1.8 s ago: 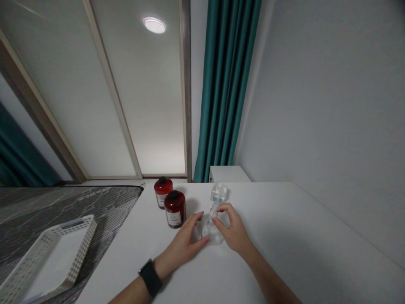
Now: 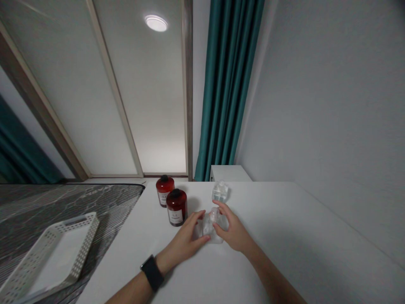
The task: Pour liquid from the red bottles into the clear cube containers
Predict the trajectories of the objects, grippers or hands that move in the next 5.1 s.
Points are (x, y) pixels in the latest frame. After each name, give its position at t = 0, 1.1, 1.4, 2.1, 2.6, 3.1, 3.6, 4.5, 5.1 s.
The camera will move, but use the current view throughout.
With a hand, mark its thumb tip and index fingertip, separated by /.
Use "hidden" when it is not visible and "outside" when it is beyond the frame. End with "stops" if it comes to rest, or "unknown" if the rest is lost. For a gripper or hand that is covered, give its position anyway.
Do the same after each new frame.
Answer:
right hand: (214, 224)/(212, 202) (213, 219)/(212, 217) (215, 220)/(211, 216) (214, 220)/(210, 214) (214, 227)/(212, 204) stops

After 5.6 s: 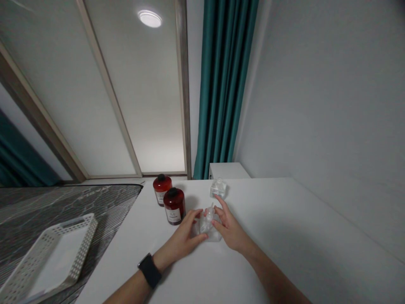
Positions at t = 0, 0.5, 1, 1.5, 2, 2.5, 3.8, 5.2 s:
red bottle with white label: (174, 207) (174, 207) (174, 207) (174, 207) (174, 207) (174, 207) (181, 204) (189, 201)
left hand: (207, 235)/(206, 212) (206, 231)/(205, 207) (209, 238)/(208, 211) (206, 237)/(206, 215) (202, 238)/(206, 212) (202, 237)/(205, 209) (180, 204)/(175, 190) (185, 209)/(182, 189)
right hand: (210, 221)/(214, 195) (212, 218)/(211, 201) (213, 216)/(213, 211) (209, 228)/(211, 206) (210, 224)/(206, 210) (211, 238)/(206, 207) (209, 227)/(206, 209) (212, 227)/(206, 212)

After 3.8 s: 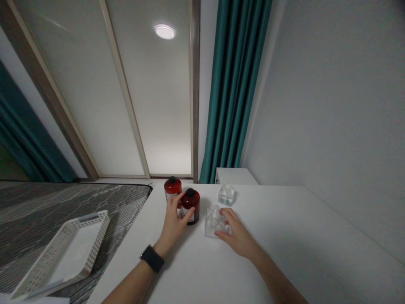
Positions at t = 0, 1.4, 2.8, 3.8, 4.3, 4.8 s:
clear cube container: (216, 223) (215, 224) (209, 234) stops
red bottle with white label: (190, 207) (198, 204) (196, 202) (170, 186) (168, 185) (166, 184)
red bottle with white label: (173, 189) (173, 189) (173, 192) (171, 220) stops
black bottle cap: (172, 179) (172, 179) (172, 180) (169, 206) stops
left hand: (190, 207)/(185, 193) (194, 211)/(191, 192) (178, 199)/(172, 189) (173, 236)/(173, 209) (157, 203)/(160, 195) (153, 197)/(153, 192)
right hand: (217, 231)/(215, 213) (220, 231)/(214, 216) (198, 199)/(198, 187) (170, 183)/(172, 175) (171, 194)/(171, 177) (171, 197)/(170, 182)

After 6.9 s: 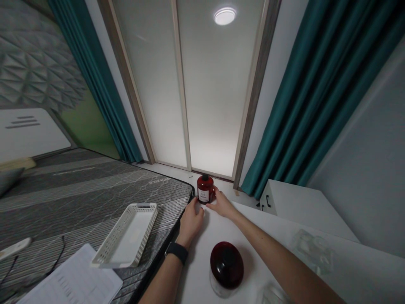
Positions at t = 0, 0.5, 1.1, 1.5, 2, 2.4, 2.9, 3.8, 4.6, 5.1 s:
clear cube container: (273, 296) (273, 296) (273, 296) (273, 296) (273, 296) (277, 280) (277, 267) (262, 248) (276, 266) (276, 266)
red bottle with white label: (226, 269) (226, 269) (226, 269) (226, 269) (226, 269) (229, 266) (229, 267) (242, 281) (298, 298) outside
black bottle cap: (228, 258) (228, 258) (228, 258) (228, 258) (228, 258) (233, 250) (233, 251) (248, 267) (320, 296) outside
left hand: (200, 208)/(197, 197) (195, 206)/(197, 202) (212, 219)/(215, 219) (218, 225)/(219, 224) (225, 261)/(229, 239) (238, 274)/(234, 241) (237, 273)/(234, 240) (253, 297)/(244, 251) outside/(305, 276) outside/(294, 280)
right hand: (207, 205)/(210, 185) (220, 213)/(221, 191) (246, 226)/(240, 220) (297, 275)/(276, 259) outside/(289, 282) outside/(289, 269) (292, 297)/(287, 272) (286, 303)/(268, 272) outside/(329, 287) outside

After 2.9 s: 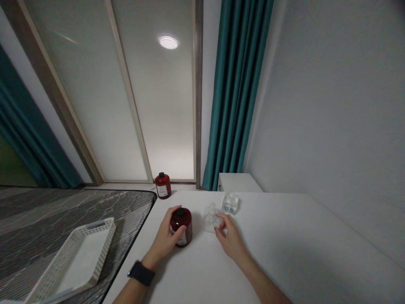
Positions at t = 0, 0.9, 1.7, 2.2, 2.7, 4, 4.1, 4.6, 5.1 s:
clear cube container: (213, 219) (202, 208) stops
red bottle with white label: (181, 227) (189, 231) (219, 225) (215, 230) stops
black bottle cap: (180, 213) (189, 217) (223, 215) (226, 222) (232, 223) stops
left hand: (183, 223)/(181, 207) (192, 230)/(188, 211) (224, 235)/(218, 209) (217, 239)/(212, 212) (218, 245)/(216, 217) stops
right hand: (218, 227)/(215, 216) (215, 231)/(204, 220) (236, 212)/(229, 211) (226, 224)/(220, 216) (226, 221)/(225, 222) (225, 222)/(223, 222) (226, 222)/(225, 222) (228, 227)/(223, 222) (227, 228)/(224, 218)

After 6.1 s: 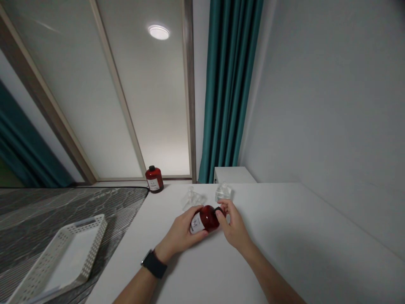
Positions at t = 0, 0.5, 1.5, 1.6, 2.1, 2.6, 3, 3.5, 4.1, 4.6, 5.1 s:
clear cube container: (194, 199) (194, 199) (194, 199) (194, 199) (194, 199) (194, 199) (194, 199) (194, 199) (190, 197) (180, 192) (179, 192)
red bottle with white label: (205, 220) (205, 220) (203, 219) (202, 220) (204, 223) (205, 223) (206, 223) (210, 221) (216, 221) (212, 223) (208, 228)
black bottle cap: (220, 212) (221, 214) (224, 203) (221, 203) (230, 212) (236, 210) stops
left hand: (207, 232)/(205, 208) (208, 233)/(206, 209) (206, 233)/(202, 206) (205, 232)/(201, 206) (206, 236)/(202, 208) (207, 236)/(203, 207) (210, 236)/(207, 207) (208, 234)/(207, 207) (191, 221)/(197, 205) (186, 212)/(189, 199) (193, 215)/(201, 207)
right hand: (219, 212)/(217, 205) (223, 219)/(216, 215) (223, 205)/(222, 201) (222, 205)/(222, 202) (231, 215)/(227, 206) (236, 209)/(231, 203) (211, 231)/(211, 206) (214, 225)/(216, 203) (219, 224)/(220, 203) (216, 228)/(216, 205) (235, 206)/(235, 192)

